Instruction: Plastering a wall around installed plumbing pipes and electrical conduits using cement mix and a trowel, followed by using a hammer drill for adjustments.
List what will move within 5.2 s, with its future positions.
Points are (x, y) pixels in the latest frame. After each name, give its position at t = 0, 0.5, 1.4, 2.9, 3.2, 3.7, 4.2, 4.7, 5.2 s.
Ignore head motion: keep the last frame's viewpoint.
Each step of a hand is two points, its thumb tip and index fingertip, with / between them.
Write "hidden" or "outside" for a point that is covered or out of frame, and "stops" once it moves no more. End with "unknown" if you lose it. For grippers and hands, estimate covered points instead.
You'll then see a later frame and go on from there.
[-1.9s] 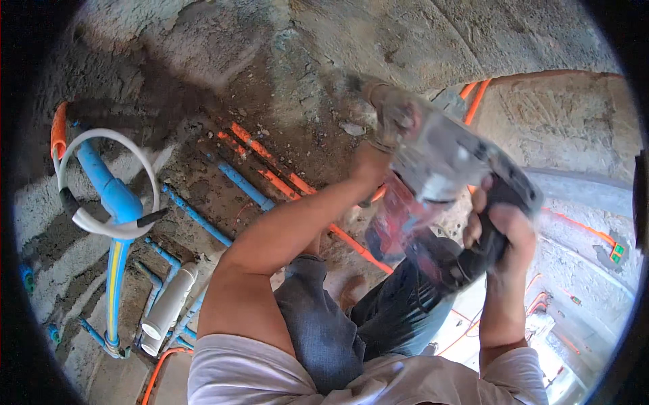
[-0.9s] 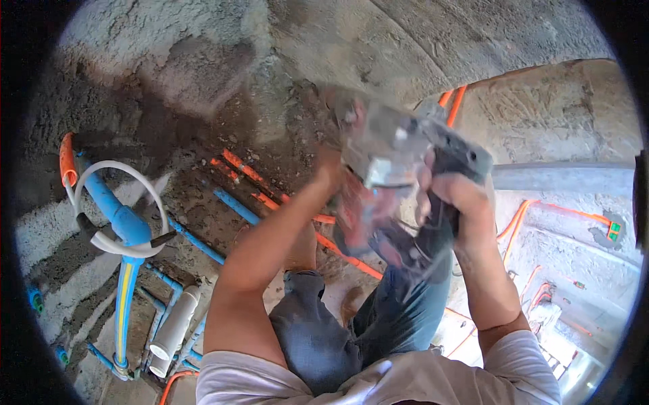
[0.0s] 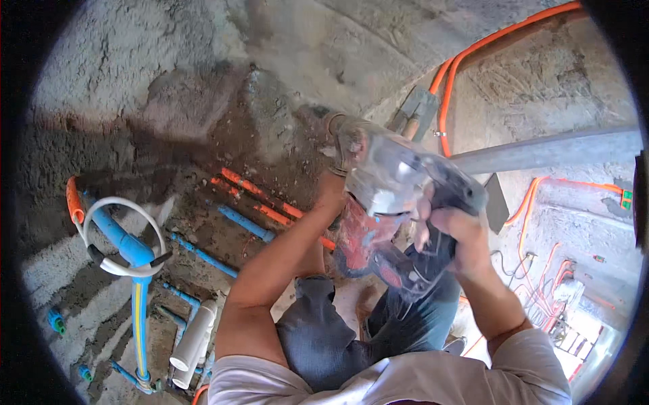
red and grey hammer drill: (390, 192) (359, 188) (372, 197) (395, 170) (393, 167) (364, 149) (362, 186) (392, 217) (473, 238)
left hand: (355, 167)/(354, 163) (316, 171)/(325, 169) (329, 179)/(345, 183) (362, 164)/(361, 155) (362, 155)/(360, 143) (341, 154)/(338, 144) (315, 143)/(329, 135) (328, 199)/(329, 190) (375, 228)/(375, 227)
right hand: (438, 216)/(429, 186) (367, 266)/(369, 238) (357, 282)/(366, 257) (451, 160)/(432, 143) (472, 145)/(445, 131) (415, 117)/(404, 118) (402, 213)/(400, 187) (411, 257)/(409, 235) (492, 246)/(481, 237)

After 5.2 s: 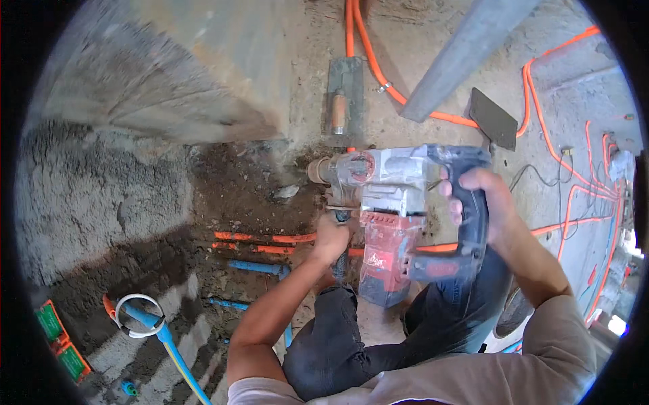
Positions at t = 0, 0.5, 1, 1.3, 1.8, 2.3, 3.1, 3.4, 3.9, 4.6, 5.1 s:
red and grey hammer drill: (396, 202) (428, 212) (449, 214) (444, 212) (456, 208) (447, 236) (503, 169) (522, 185) (529, 176) stops
steel plastering trowel with wooden handle: (343, 102) (343, 102) (343, 102) (343, 102) (343, 102) (343, 102) (343, 102) (343, 102) (343, 102) (231, 165) (208, 160)
left hand: (354, 221)/(356, 221) (393, 192)/(392, 183) (423, 201)/(420, 202) (414, 203)/(414, 196) (426, 210)/(422, 201) (427, 225)/(427, 212) (484, 151)/(485, 144) (336, 259)/(337, 254) (346, 254)/(343, 241) (338, 262)/(340, 255) (334, 261)/(338, 257)
right hand: (464, 185)/(447, 181) (498, 250)/(491, 220) (518, 233)/(507, 216) (516, 224)/(506, 212) (503, 220)/(499, 222) (467, 259)/(465, 261) (534, 206)/(531, 205) (545, 190)/(543, 193) (347, 112)/(352, 112) (281, 170)/(267, 163) (236, 155)/(238, 152)

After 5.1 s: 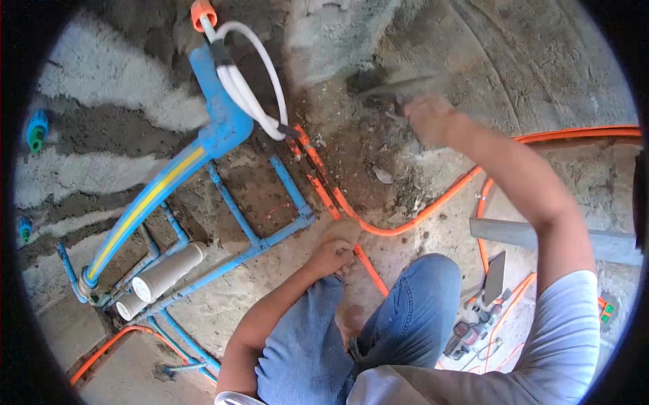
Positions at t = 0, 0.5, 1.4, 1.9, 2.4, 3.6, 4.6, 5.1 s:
steel plastering trowel with wooden handle: (398, 91) (381, 76) (414, 136) (410, 129) (426, 144) (424, 158) (433, 183) (433, 164)
right hand: (415, 118)/(414, 118) (398, 107)/(401, 108) (426, 165)/(425, 157) (430, 167)/(424, 150) (426, 183)/(422, 159) (420, 208)/(415, 184) (431, 219)/(428, 195) (422, 209)/(424, 187)

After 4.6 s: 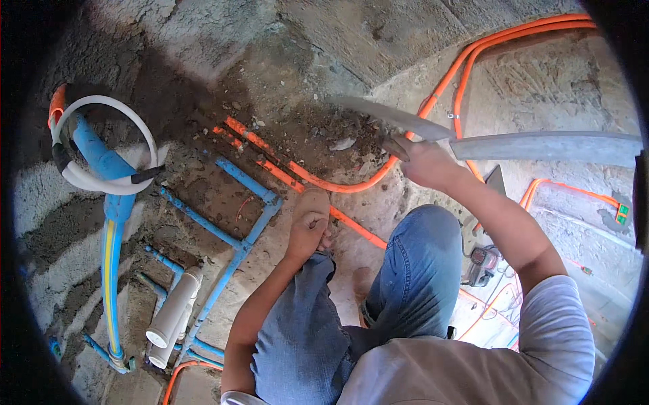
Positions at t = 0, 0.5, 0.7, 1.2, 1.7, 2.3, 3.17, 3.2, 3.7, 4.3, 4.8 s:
steel plastering trowel with wooden handle: (393, 122) (387, 101) (379, 109) (383, 100) (344, 58) (340, 56) (380, 83) (383, 84) (330, 81) (293, 77) (328, 119)
right hand: (405, 161)/(394, 136) (391, 154)/(386, 128) (392, 161)/(388, 137) (395, 152)/(393, 124) (371, 104)/(361, 88) (368, 97)/(360, 86) (387, 127)/(390, 118) (385, 130)/(390, 122) (359, 120)/(355, 109) (335, 96)/(335, 96) (365, 139)/(364, 141)

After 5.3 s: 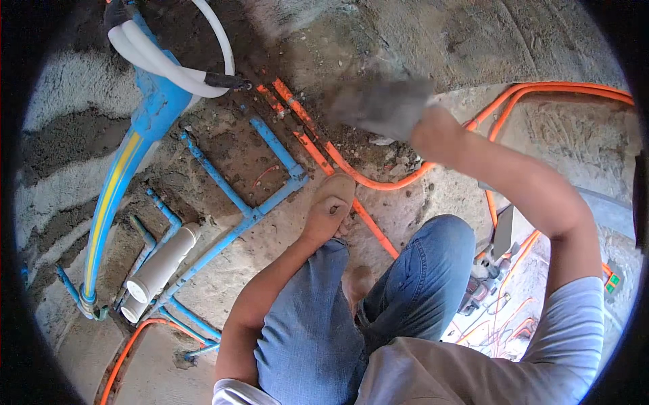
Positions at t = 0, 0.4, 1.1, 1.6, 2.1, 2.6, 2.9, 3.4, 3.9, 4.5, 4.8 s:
steel plastering trowel with wooden handle: (382, 108) (350, 34) (407, 97) (473, 137) (483, 153) (500, 192) (485, 191) (488, 161) (453, 151) (480, 125) (462, 135)
left hand: (345, 209)/(345, 212) (346, 207)/(346, 211) (341, 208)/(342, 213) (360, 197)/(358, 181) (398, 185)/(416, 171) (393, 176)/(405, 168) (392, 171)/(404, 158) (386, 172)/(400, 165) (387, 155)/(369, 122) (381, 143)/(368, 116) (385, 145)/(373, 118)
right hand: (412, 127)/(411, 127) (377, 70)/(374, 70) (438, 141)/(437, 141) (479, 184)/(474, 175) (465, 189)/(461, 180) (482, 212)/(480, 208) (477, 207)/(470, 208) (473, 178)/(473, 187) (445, 194)/(443, 182) (476, 161)/(471, 151) (468, 168)/(463, 158)

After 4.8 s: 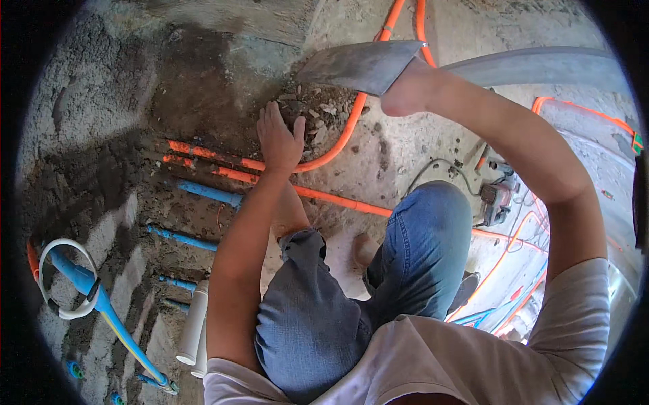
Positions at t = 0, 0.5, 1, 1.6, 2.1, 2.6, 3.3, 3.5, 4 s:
steel plastering trowel with wooden handle: (360, 66) (234, 58) (195, 82) (199, 124) (206, 114) (241, 109) (207, 88) (195, 91) (213, 85)
left hand: (301, 120)/(273, 103) (291, 126)/(274, 111) (327, 199)/(327, 180) (326, 213)/(327, 200) (324, 210)/(326, 198) (325, 215)/(329, 197) (327, 210)/(329, 195) stops
right hand: (388, 99)/(380, 88) (266, 71)/(263, 47) (191, 72)/(199, 64) (191, 113)/(159, 97) (181, 108)/(185, 88) (241, 112)/(250, 99) (211, 74)/(217, 56) (181, 75)/(192, 63) (201, 79)/(209, 62)

